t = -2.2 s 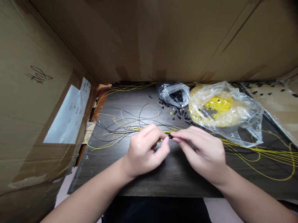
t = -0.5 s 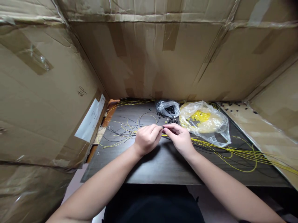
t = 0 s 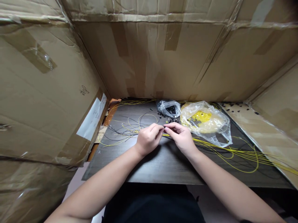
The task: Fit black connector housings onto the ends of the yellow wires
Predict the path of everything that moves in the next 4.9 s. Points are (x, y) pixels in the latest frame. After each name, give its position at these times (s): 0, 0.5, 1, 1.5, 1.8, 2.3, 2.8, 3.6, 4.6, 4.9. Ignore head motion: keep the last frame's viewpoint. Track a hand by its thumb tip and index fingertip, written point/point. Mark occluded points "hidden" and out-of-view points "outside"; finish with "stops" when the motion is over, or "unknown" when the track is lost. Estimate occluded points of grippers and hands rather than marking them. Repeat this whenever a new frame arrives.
yellow and black wire pair: (164, 133) (164, 132) (163, 133) (164, 133) (164, 133) (163, 133) (164, 133) (164, 130) (166, 129) (171, 127)
right hand: (166, 129)/(164, 127) (166, 128)/(164, 126) (165, 129)/(164, 128) (165, 130)/(164, 129) (165, 130)/(164, 129) (166, 129)/(164, 128) (166, 130)/(163, 128) (167, 129)/(163, 127) (171, 130)/(171, 132) (183, 128)/(184, 131)

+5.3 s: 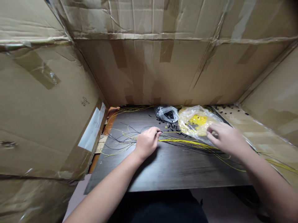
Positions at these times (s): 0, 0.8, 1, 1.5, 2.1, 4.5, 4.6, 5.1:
yellow and black wire pair: (183, 133) (163, 136) (163, 136) (164, 137) (180, 108) hidden hidden hidden
black connector housing: hidden hidden hidden hidden hidden (144, 121) (146, 122) (161, 132)
yellow and black wire pair: hidden hidden hidden hidden hidden (156, 134) (155, 146) (160, 154)
left hand: (160, 133)/(160, 133) (161, 135)/(161, 135) (161, 135)/(161, 136) (164, 137)/(164, 138) (137, 120)/(136, 116) (148, 121)/(147, 124) (150, 123)/(149, 125) (163, 132)/(164, 136)
right hand: (207, 133)/(210, 136) (164, 138)/(164, 141) (165, 139)/(166, 142) (168, 140)/(167, 141) (182, 109)/(181, 112) (213, 142)/(214, 144) (207, 138)/(206, 137) (149, 129)/(140, 127)

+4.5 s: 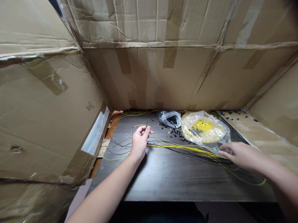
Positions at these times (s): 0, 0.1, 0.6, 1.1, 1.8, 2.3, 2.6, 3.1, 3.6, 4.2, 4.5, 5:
black connector housing: (147, 126) (149, 127) (164, 138) (164, 142) (154, 131) (154, 131) (154, 130) (158, 135) stops
yellow and black wire pair: (158, 140) (158, 152) (163, 162) (160, 162) (159, 142) (160, 144) (161, 147) (162, 146) (163, 149) stops
left hand: (151, 127)/(150, 129) (153, 128)/(152, 130) (166, 139)/(167, 142) (167, 143)/(168, 147) (158, 132)/(156, 136) (158, 132)/(156, 135) (157, 132)/(155, 135) (161, 137)/(160, 141) (162, 137)/(160, 141) (161, 136)/(160, 139) stops
right hand: (219, 150)/(220, 152) (213, 146)/(211, 145) (151, 135)/(142, 132) (142, 135)/(137, 132) (160, 146)/(160, 153) (162, 150)/(162, 157) (166, 147)/(165, 144) (165, 154)/(164, 159) (165, 158)/(170, 165) stops

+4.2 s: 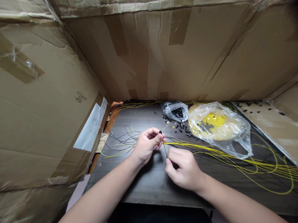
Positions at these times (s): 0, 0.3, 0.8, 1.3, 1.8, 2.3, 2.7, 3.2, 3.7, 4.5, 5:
black connector housing: (160, 132) (161, 132) (160, 131) (156, 127) (154, 128) (157, 131) (158, 132) (164, 136) (171, 145) (172, 142) (173, 144)
yellow and black wire pair: (165, 151) (165, 151) (165, 150) (165, 150) (161, 149) (162, 151) (161, 153) (164, 174) (172, 184) (175, 188) (176, 189)
left hand: (164, 136)/(162, 138) (164, 135)/(163, 137) (164, 134)/(162, 135) (159, 131)/(159, 132) (158, 131)/(157, 132) (161, 134)/(161, 134) (162, 136)/(162, 135) (168, 142)/(165, 140) (176, 152)/(170, 150) (174, 146)/(173, 148) (175, 146)/(173, 150)
right hand: (168, 161)/(174, 170) (168, 162)/(174, 170) (167, 160)/(172, 168) (171, 142)/(169, 138) (164, 155)/(165, 159) (164, 160)/(165, 164) (163, 164)/(163, 167) (171, 149)/(169, 143) (176, 149)/(173, 146) (177, 145)/(174, 144) (178, 146)/(177, 146)

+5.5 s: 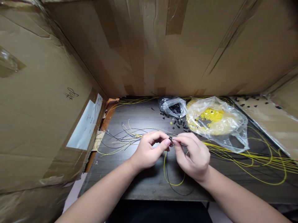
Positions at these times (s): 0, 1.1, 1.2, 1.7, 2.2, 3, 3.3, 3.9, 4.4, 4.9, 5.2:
black connector housing: (170, 139) (169, 138) (169, 138) (164, 132) (161, 132) (160, 131) (161, 130) (164, 133) (163, 132) (160, 128) (161, 130)
left hand: (171, 142)/(171, 146) (170, 143)/(171, 143) (170, 142)/(170, 144) (166, 135)/(167, 139) (162, 136)/(164, 140) (161, 134)/(163, 138) (162, 133)/(162, 137) (166, 137)/(165, 139) (166, 136)/(165, 139) (162, 132)/(162, 135) (163, 133)/(163, 136)
right hand: (175, 143)/(173, 141) (174, 141)/(172, 141) (174, 140)/(172, 139) (198, 118)/(195, 115) (200, 119)/(201, 118) (205, 121)/(201, 119) (187, 117)/(186, 116) (171, 123)/(173, 125) (171, 126)/(172, 127) (173, 126)/(171, 126) (171, 128)/(171, 128)

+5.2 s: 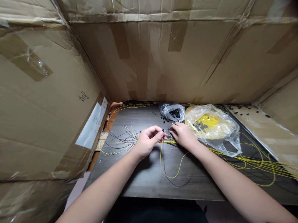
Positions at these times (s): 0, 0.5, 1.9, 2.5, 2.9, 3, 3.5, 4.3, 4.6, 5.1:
black connector housing: (163, 131) (165, 132) (169, 139) (170, 141) (169, 141) (169, 141) (168, 139) (157, 126) (158, 126) (160, 128)
yellow and black wire pair: (170, 177) (170, 177) (170, 181) (169, 179) (168, 174) (168, 173) (169, 175) (168, 172) (168, 172) (169, 174)
small yellow connector insert: hidden (175, 131) (171, 140) (171, 141) (170, 142) (170, 142) (169, 139) (157, 124) (157, 124) (159, 125)
left hand: (165, 133)/(165, 136) (167, 135)/(166, 138) (171, 142)/(171, 145) (170, 144)/(170, 146) (167, 144)/(169, 145) (167, 144)/(169, 144) (168, 143)/(170, 139) (159, 127)/(157, 126) (159, 126)/(157, 125) (161, 128)/(160, 127)
right hand: (171, 131)/(171, 131) (175, 135)/(173, 129) (174, 143)/(172, 141) (172, 143)/(172, 144) (170, 143)/(170, 143) (171, 142)/(170, 144) (171, 139)/(168, 139) (176, 127)/(174, 126) (174, 127)/(172, 124) (171, 130)/(170, 130)

